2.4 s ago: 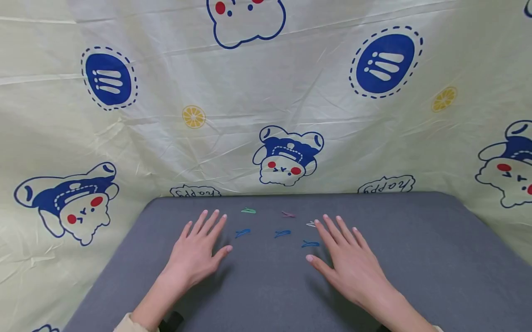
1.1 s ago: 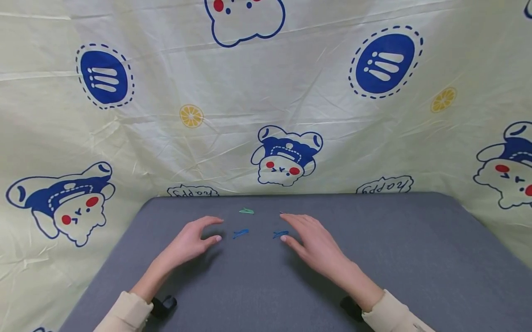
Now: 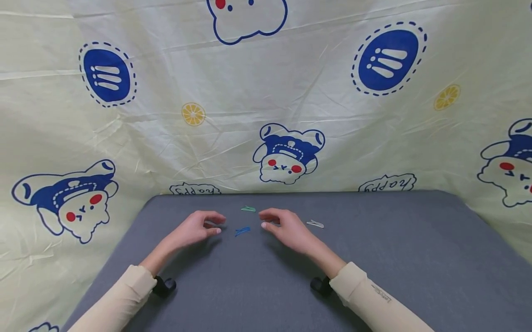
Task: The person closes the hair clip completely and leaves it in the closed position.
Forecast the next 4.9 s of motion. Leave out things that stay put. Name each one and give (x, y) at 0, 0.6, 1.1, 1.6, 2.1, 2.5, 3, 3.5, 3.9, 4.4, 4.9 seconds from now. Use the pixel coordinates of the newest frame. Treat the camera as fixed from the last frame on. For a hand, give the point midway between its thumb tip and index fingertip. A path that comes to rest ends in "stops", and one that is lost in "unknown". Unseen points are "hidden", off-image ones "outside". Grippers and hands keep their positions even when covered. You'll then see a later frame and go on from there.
blue snap hair clip: (243, 231) (243, 231) (243, 231) (242, 231) (242, 231) (243, 232) (247, 229) (252, 227) (258, 226) (265, 225) (273, 227)
left hand: (233, 224) (238, 224) (238, 226) (238, 225) (238, 226) (239, 226) (238, 224) (243, 223) (248, 223) (254, 223) (263, 230)
right hand: (269, 220) (259, 220) (256, 224) (255, 228) (255, 228) (257, 228) (260, 227) (265, 226) (272, 226) (279, 225) (287, 228)

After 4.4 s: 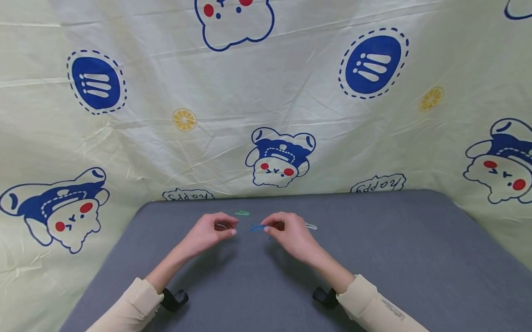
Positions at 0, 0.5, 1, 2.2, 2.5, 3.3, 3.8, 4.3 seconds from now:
blue snap hair clip: (258, 228) (265, 230) (273, 240) (274, 258) (271, 259) (270, 257) (272, 262) (272, 257)
left hand: (247, 227) (256, 233) (263, 243) (276, 256) stops
right hand: (272, 228) (279, 230) (287, 241) (288, 256) (285, 258) (284, 255) (286, 259) (287, 252)

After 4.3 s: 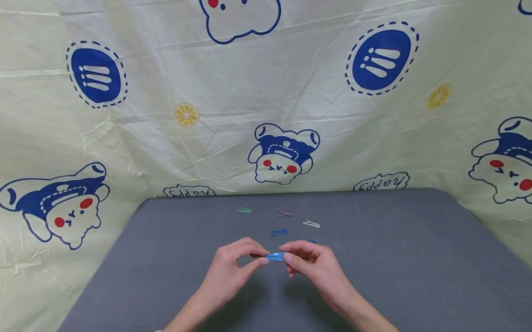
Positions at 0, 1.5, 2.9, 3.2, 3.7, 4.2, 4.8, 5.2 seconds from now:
blue snap hair clip: (276, 256) (271, 261) (250, 264) (249, 265) (248, 269) stops
left hand: (280, 258) (273, 262) (253, 264) (252, 265) (252, 269) (251, 268) (256, 253) (265, 242)
right hand: (291, 251) (284, 262) (266, 265) (264, 266) (264, 269) (265, 269) (277, 259) (289, 244)

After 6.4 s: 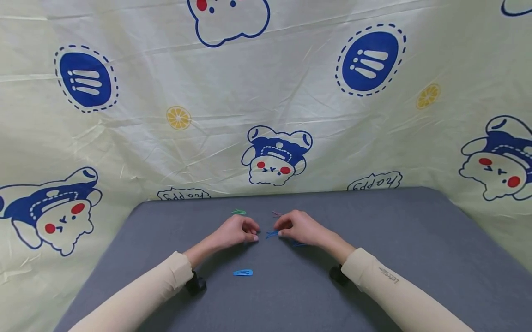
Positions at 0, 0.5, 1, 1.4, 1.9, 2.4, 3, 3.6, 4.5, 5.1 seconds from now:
blue snap hair clip: (274, 233) (273, 234) (273, 236) (273, 236) (271, 226) (273, 226) (277, 231) (283, 240) (280, 259) (278, 264)
left hand: (268, 233) (271, 234) (271, 234) (268, 234) (267, 231) (267, 225) (270, 229) (270, 239) (281, 259) (285, 262)
right hand: (286, 228) (286, 232) (286, 233) (285, 232) (285, 226) (286, 227) (291, 230) (297, 239) (296, 257) (294, 261)

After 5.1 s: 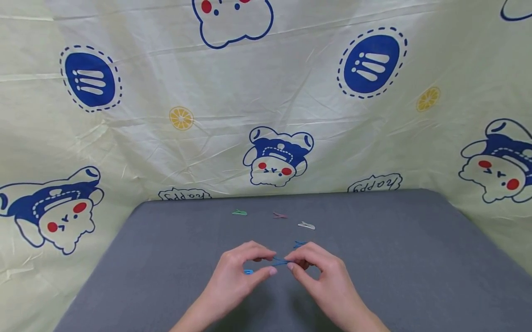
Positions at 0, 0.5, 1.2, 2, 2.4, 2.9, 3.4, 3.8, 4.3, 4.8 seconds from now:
left hand: (287, 262) (283, 261) (284, 265) (282, 264) (281, 264) (279, 263) (274, 263) (272, 264) (274, 267) (274, 269)
right hand: (296, 261) (292, 259) (295, 264) (293, 259) (289, 265) (287, 266) (284, 264) (283, 267) stops

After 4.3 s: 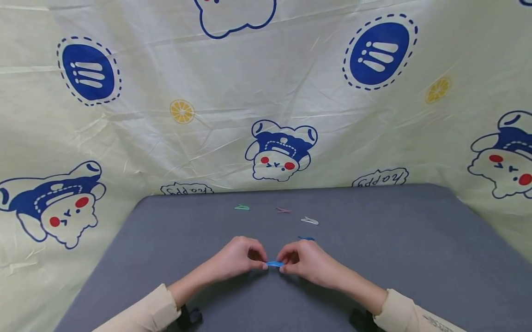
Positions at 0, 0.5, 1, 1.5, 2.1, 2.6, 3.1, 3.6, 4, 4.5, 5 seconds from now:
left hand: (277, 264) (276, 265) (277, 268) (278, 268) (281, 257) (291, 245) (298, 236) (302, 235) (300, 237) (300, 238) (298, 234)
right hand: (288, 265) (288, 265) (289, 267) (289, 267) (292, 254) (311, 242) (322, 235) stops

